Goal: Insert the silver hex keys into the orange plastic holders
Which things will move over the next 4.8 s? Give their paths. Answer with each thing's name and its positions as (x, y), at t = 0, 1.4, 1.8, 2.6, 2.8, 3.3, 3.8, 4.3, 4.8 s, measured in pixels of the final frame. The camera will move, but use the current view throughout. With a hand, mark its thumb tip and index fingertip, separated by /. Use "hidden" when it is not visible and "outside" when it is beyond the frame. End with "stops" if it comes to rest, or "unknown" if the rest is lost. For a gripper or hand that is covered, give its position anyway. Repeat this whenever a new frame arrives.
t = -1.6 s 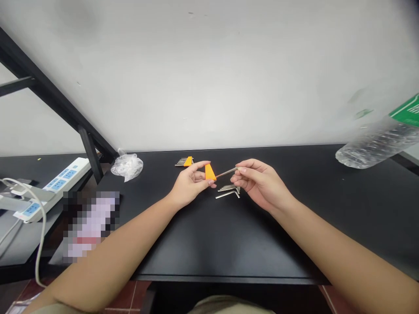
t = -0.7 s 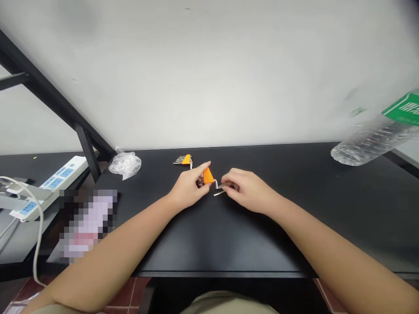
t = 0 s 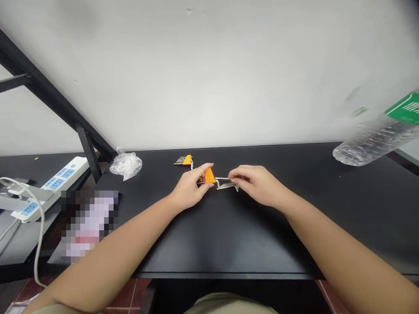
silver hex key: hidden (223, 187) (227, 188) (224, 175) (224, 177) (217, 181) hidden hidden hidden
right hand: (237, 179)/(231, 184) (230, 186)/(228, 190) (238, 189)/(238, 193) (233, 178)/(231, 180) (233, 180)/(232, 182) (220, 179)/(220, 182) (233, 187)/(229, 186) (240, 191)/(238, 191) (233, 182)/(230, 185)

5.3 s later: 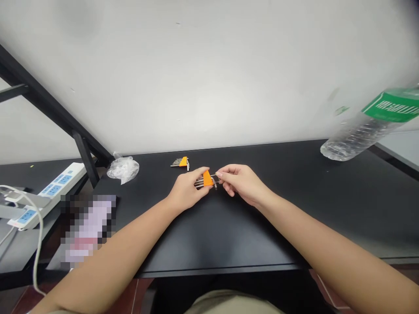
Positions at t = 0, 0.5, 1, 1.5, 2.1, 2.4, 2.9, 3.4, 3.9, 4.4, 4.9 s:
silver hex key: hidden (222, 183) (225, 188) (222, 177) (218, 179) (220, 180) (211, 178) hidden hidden hidden hidden
right hand: (216, 175)/(217, 178) (232, 183)/(228, 184) (237, 191)/(237, 193) (234, 186)/(233, 186) (226, 181)/(225, 184) (224, 179)/(223, 181) (214, 186)/(205, 177) (233, 183)/(232, 184) (236, 185)/(236, 189) (231, 187)/(229, 188) (228, 183)/(226, 186)

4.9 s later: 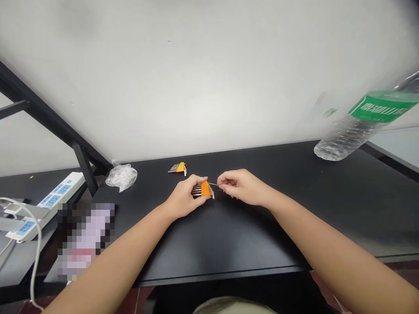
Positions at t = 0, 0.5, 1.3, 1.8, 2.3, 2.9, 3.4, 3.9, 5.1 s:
small silver hex key: hidden hidden hidden hidden (222, 191) (214, 183) stops
left hand: (208, 198)/(207, 181) (210, 198)/(210, 183) (209, 199)/(210, 181) (205, 191)/(204, 177) (204, 189)/(201, 174) (209, 198)/(209, 184) (209, 199)/(211, 186) stops
right hand: (223, 188)/(222, 190) (211, 179)/(215, 186) (210, 197)/(210, 190) (207, 193)/(204, 187) (232, 192)/(231, 195) (224, 189)/(223, 189) (225, 187)/(225, 192) (224, 188)/(223, 193) (224, 183)/(221, 189)

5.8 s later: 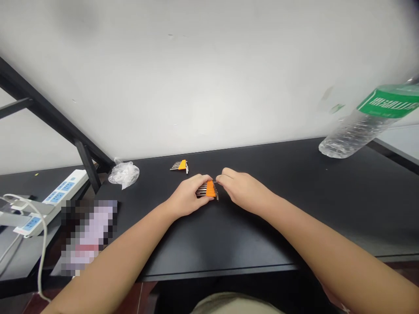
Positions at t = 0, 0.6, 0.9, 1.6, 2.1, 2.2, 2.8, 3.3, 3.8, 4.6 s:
orange plastic hex key holder: (211, 189) (215, 189) (210, 185) (239, 163) stops
orange plastic hex key holder: (183, 165) (183, 165) (183, 165) (199, 180) (209, 186) (209, 186) (205, 190) (201, 198) (200, 194) (201, 192)
bunch of silver hex keys: (175, 167) (175, 167) (175, 167) (192, 182) (199, 188) (199, 188) (209, 187) (213, 187) (226, 189) (220, 185)
left hand: (213, 198)/(214, 185) (217, 198)/(222, 186) (213, 193)/(213, 179) (202, 189)/(200, 177) (214, 196)/(212, 181) (217, 195)/(213, 184) (211, 197)/(203, 195) (207, 203)/(200, 200) (207, 200)/(202, 195) (207, 198)/(203, 192)
right hand: (225, 184)/(220, 188) (206, 187)/(205, 172) (213, 184)/(209, 178) (213, 187)/(206, 174) (207, 178)/(208, 180) (207, 176)/(210, 179) (211, 174)/(212, 175) (215, 169)/(216, 173) (225, 173)/(225, 176) (235, 182)/(228, 180)

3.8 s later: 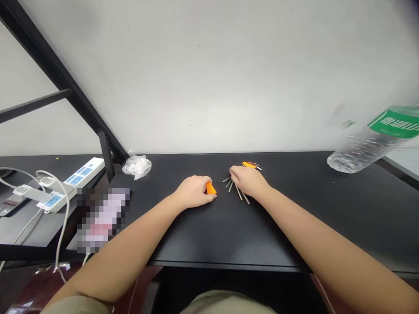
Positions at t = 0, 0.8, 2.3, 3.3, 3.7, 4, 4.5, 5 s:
orange plastic hex key holder: (210, 189) (211, 187) (212, 185) (212, 186) (212, 185) (212, 184) (209, 178) (208, 176)
left hand: (215, 196)/(211, 191) (216, 194)/(212, 189) (217, 192)/(212, 188) (216, 193)/(213, 187) (216, 193)/(212, 188) (215, 191)/(214, 184) (212, 186)/(213, 172) (211, 184)/(212, 170)
right hand: (234, 173)/(233, 177) (243, 183)/(237, 180) (235, 174)/(230, 173) (239, 172)/(233, 171) (237, 178)/(230, 183) (235, 188)/(229, 187) (234, 192)/(231, 195) (236, 186)/(233, 190)

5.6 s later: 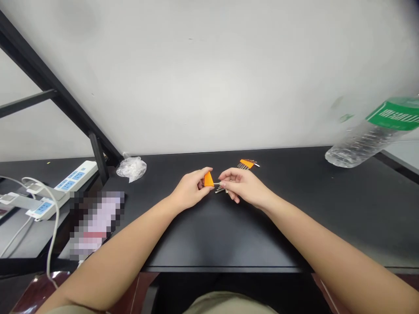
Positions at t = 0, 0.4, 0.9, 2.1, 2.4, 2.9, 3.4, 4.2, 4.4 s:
silver hex key: hidden (225, 189) (225, 182) (217, 186) (217, 186) (217, 186) hidden hidden hidden
silver hex key: hidden hidden hidden hidden hidden hidden (223, 187) (221, 175) (219, 179)
left hand: (212, 187)/(214, 172) (210, 186)/(212, 170) (209, 184)/(209, 169) (215, 193)/(218, 178) (216, 191)/(218, 180) (216, 192)/(216, 175) (209, 185)/(211, 169) stops
right hand: (222, 183)/(221, 182) (234, 189)/(232, 190) (239, 184)/(237, 187) (221, 186)/(220, 187) (218, 188)/(219, 187) (219, 190)/(217, 188) (236, 187)/(232, 188) (234, 178)/(228, 181) (233, 179)/(225, 182)

